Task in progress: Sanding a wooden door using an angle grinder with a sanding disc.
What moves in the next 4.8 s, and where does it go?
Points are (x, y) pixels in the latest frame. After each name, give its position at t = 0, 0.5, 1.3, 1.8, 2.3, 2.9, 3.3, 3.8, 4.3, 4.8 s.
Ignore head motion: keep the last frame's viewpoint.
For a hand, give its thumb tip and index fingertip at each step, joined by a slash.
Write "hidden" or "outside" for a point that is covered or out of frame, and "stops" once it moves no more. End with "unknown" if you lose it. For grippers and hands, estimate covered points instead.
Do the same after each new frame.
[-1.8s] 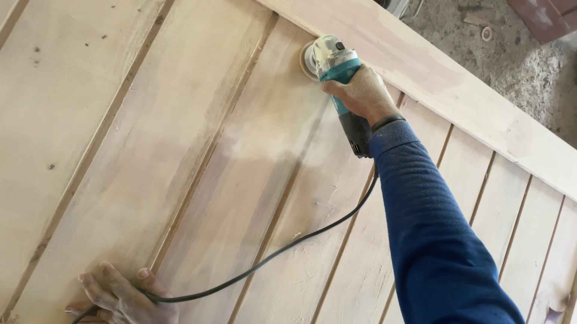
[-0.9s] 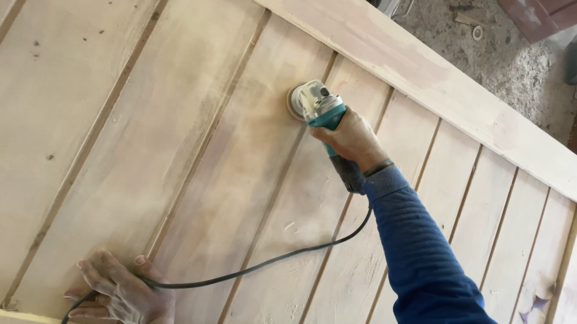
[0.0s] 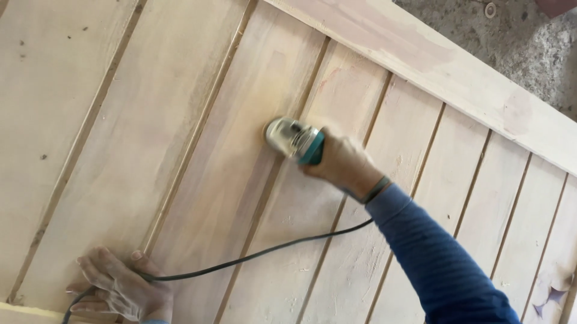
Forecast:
teal corded angle grinder: (312, 149) (327, 70) (270, 158) (289, 96) (277, 38) (214, 179) (254, 102) (289, 36) (329, 65) (319, 108)
right hand: (300, 171)/(315, 142) (312, 84)/(328, 74) (263, 174)/(278, 143) (277, 122)/(291, 96) (260, 54)/(277, 40) (220, 195)/(232, 159) (242, 128)/(256, 100) (271, 45)/(290, 38) (313, 71)/(328, 66) (304, 115)/(317, 99)

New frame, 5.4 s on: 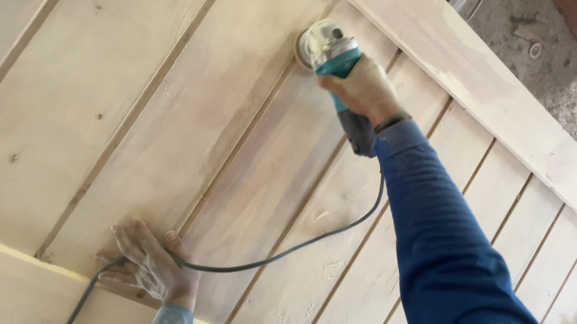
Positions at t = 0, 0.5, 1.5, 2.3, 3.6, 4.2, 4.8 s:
teal corded angle grinder: (341, 71) (265, 193) (368, 54) (328, 200) (231, 250) (296, 186) outside
left hand: (169, 230)/(135, 218) (157, 252)/(130, 233) (217, 259)/(178, 235) (199, 291)/(176, 255) outside/(150, 318) outside/(153, 315) outside
right hand: (320, 79)/(337, 71) (257, 212)/(279, 176) (345, 60)/(360, 52) (312, 211)/(334, 181) (224, 262)/(243, 223) (274, 207)/(295, 181) outside/(357, 319)

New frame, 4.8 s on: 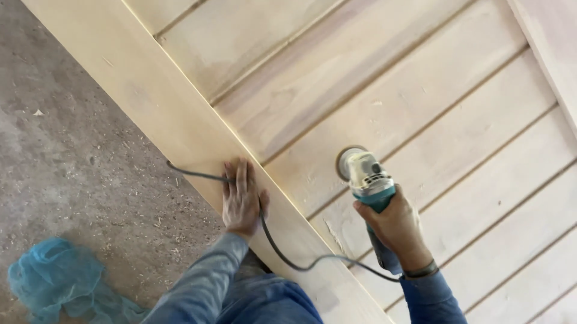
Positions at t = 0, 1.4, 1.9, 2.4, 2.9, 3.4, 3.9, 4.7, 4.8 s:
teal corded angle grinder: (375, 197) (294, 169) (326, 214) (345, 229) (376, 202) (428, 154) (432, 145) (358, 208) (377, 195)
left hand: (264, 184)/(244, 157) (257, 182)/(238, 152) (253, 177)/(238, 151) (256, 179)/(236, 149) stops
right hand: (358, 195)/(380, 180) (278, 178)/(299, 156) (310, 221)/(331, 200) (332, 238)/(350, 217) (360, 210)/(379, 190) (410, 161)/(429, 141) (416, 147)/(429, 137) (350, 221)/(366, 198) (362, 211)/(379, 189)

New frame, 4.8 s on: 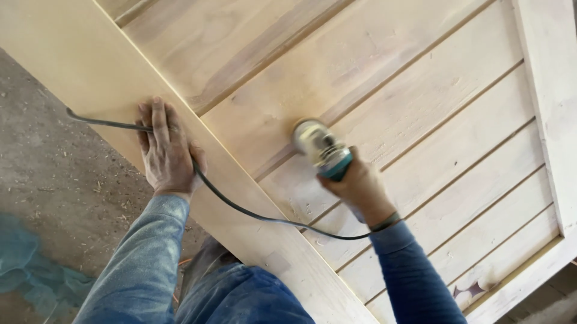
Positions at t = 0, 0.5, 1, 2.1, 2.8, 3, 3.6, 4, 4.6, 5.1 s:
teal corded angle grinder: (334, 165) (289, 171) (320, 159) (344, 105) (315, 128) (349, 106) (315, 103) (255, 137) (310, 104) (373, 64)
right hand: (316, 182)/(336, 159) (279, 175)/(303, 154) (305, 174)/(325, 147) (326, 109)/(348, 91) (301, 146)/(324, 120) (329, 120)/(352, 99) (298, 109)/(323, 87) (250, 156)/(272, 123) (296, 120)/(320, 94) (350, 76)/(373, 57)

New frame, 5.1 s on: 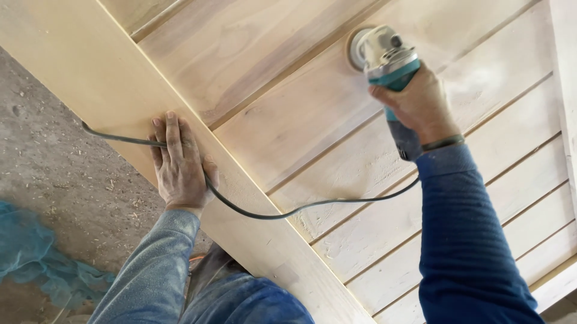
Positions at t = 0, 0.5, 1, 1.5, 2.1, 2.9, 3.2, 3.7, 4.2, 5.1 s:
teal corded angle grinder: (393, 79) (382, 84) (282, 153) (340, 123) (265, 158) (399, 69) (466, 37) (459, 65) (461, 59) outside
left hand: (206, 158)/(178, 118) (206, 157)/(178, 119) (205, 154)/(177, 118) (204, 153)/(178, 117) (207, 160)/(180, 119) (210, 154)/(181, 118) (210, 154)/(181, 118) (229, 154)/(199, 117) (295, 88)/(271, 47) (294, 83)/(266, 49)
right hand: (368, 91)/(392, 71) (361, 88)/(381, 77) (277, 162)/(304, 137) (320, 128)/(346, 113) (253, 171)/(279, 149) (375, 83)/(397, 61) (441, 41)/(459, 25) (441, 65)/(457, 56) (437, 69)/(461, 59) outside

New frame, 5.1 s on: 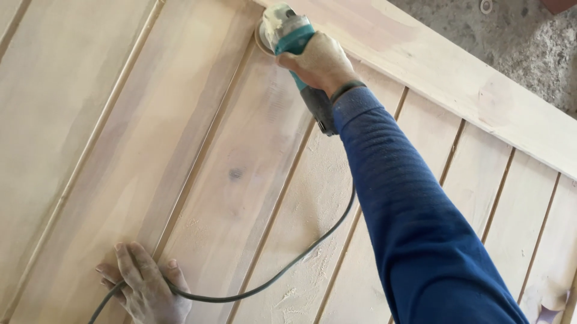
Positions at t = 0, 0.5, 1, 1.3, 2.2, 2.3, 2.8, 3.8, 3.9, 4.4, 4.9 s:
teal corded angle grinder: (296, 50) (351, 81) (331, 134) (312, 172) (336, 155) (347, 126) (330, 82) (272, 253) (289, 220) (327, 120) (327, 67)
left hand: (171, 257)/(133, 243) (172, 256)/(133, 241) (171, 258)/(134, 241) (170, 261)/(137, 241) (171, 264)/(140, 239) (171, 263)/(140, 238) (171, 262)/(139, 240) (162, 272)/(137, 243) (164, 270)/(138, 242) (169, 270)/(142, 241) (169, 267)/(141, 240)
right hand: (286, 60)/(305, 55) (332, 89)/(347, 84) (314, 147)/(326, 131) (297, 192)/(315, 166) (323, 179)/(334, 150) (331, 143)/(345, 123) (312, 95)/(330, 82) (283, 277)/(277, 240) (292, 247)/(293, 211) (312, 137)/(329, 117) (309, 77)/(326, 67)

